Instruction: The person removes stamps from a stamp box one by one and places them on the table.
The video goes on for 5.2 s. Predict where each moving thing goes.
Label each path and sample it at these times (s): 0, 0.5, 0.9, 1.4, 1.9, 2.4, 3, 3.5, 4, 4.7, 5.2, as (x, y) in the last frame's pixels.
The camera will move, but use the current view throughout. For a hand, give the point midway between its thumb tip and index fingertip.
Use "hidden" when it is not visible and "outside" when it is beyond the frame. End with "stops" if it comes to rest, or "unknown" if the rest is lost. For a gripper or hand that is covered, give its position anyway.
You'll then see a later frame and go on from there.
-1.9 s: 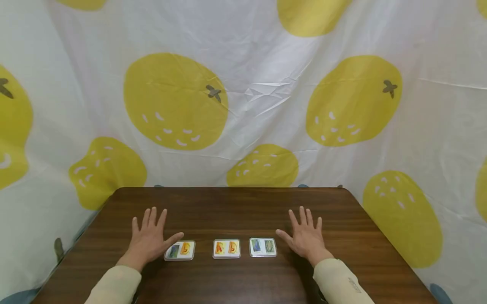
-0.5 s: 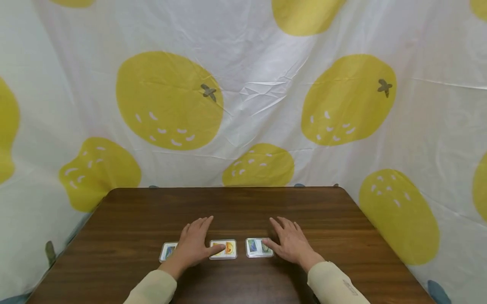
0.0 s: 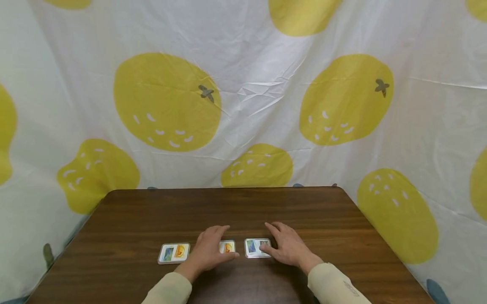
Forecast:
left hand: (237, 235) (249, 237) (249, 238) (250, 242) stops
right hand: (265, 229) (265, 234) (265, 237) (264, 239) (265, 241) stops

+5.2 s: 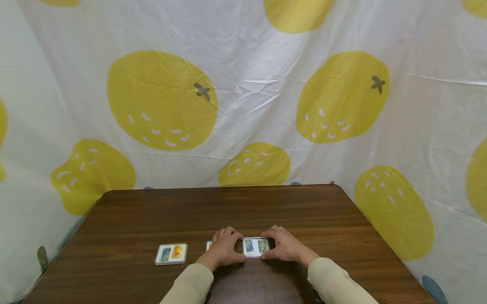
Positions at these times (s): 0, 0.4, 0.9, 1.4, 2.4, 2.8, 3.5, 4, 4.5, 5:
clear plastic box lid: (256, 247) (257, 245) (256, 245) (258, 244) (265, 238) (270, 236) (285, 241) stops
right hand: (262, 241) (262, 241) (262, 240) (265, 239) (270, 233) (276, 232) (290, 236) (293, 237) (292, 236) (288, 233)

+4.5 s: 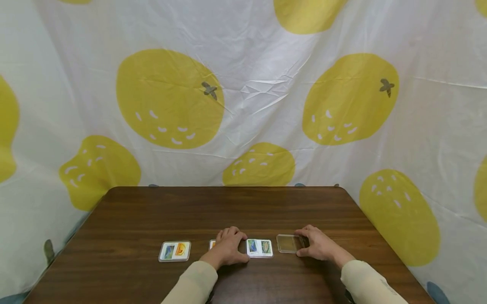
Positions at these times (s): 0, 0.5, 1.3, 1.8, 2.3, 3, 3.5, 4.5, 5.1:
right hand: (296, 238) (291, 235) (274, 233) (272, 235) (270, 238) stops

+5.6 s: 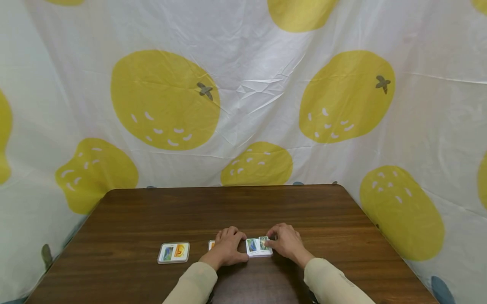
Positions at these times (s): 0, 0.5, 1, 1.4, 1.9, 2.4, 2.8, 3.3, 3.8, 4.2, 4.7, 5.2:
green and yellow stamp: (264, 244) (263, 243) (263, 242) (263, 243) (264, 244) (267, 243) (269, 256) (271, 269) stops
right hand: (268, 236) (269, 234) (269, 233) (268, 234) (269, 235) (272, 236) (274, 245) (275, 257) (276, 259) (275, 258) (274, 252) (269, 243)

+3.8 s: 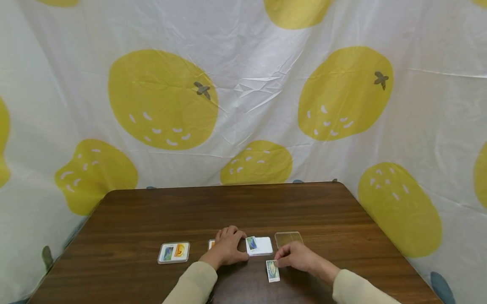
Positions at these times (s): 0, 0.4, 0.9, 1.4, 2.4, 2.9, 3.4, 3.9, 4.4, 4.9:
right hand: (276, 258) (276, 256) (275, 251) (269, 241) (263, 230) (259, 228) (257, 229) (256, 231) stops

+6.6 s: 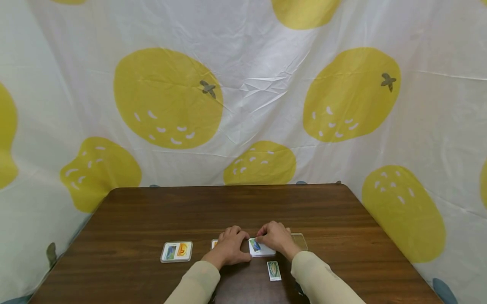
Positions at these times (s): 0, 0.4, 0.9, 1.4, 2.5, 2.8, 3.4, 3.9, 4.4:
blue and green stamp: (255, 246) (256, 245) (256, 245) (255, 244) (257, 246) (257, 250) (259, 264) (260, 272) (260, 272)
right hand: (258, 234) (258, 234) (259, 233) (258, 233) (261, 235) (262, 239) (264, 252) (264, 258) (264, 258)

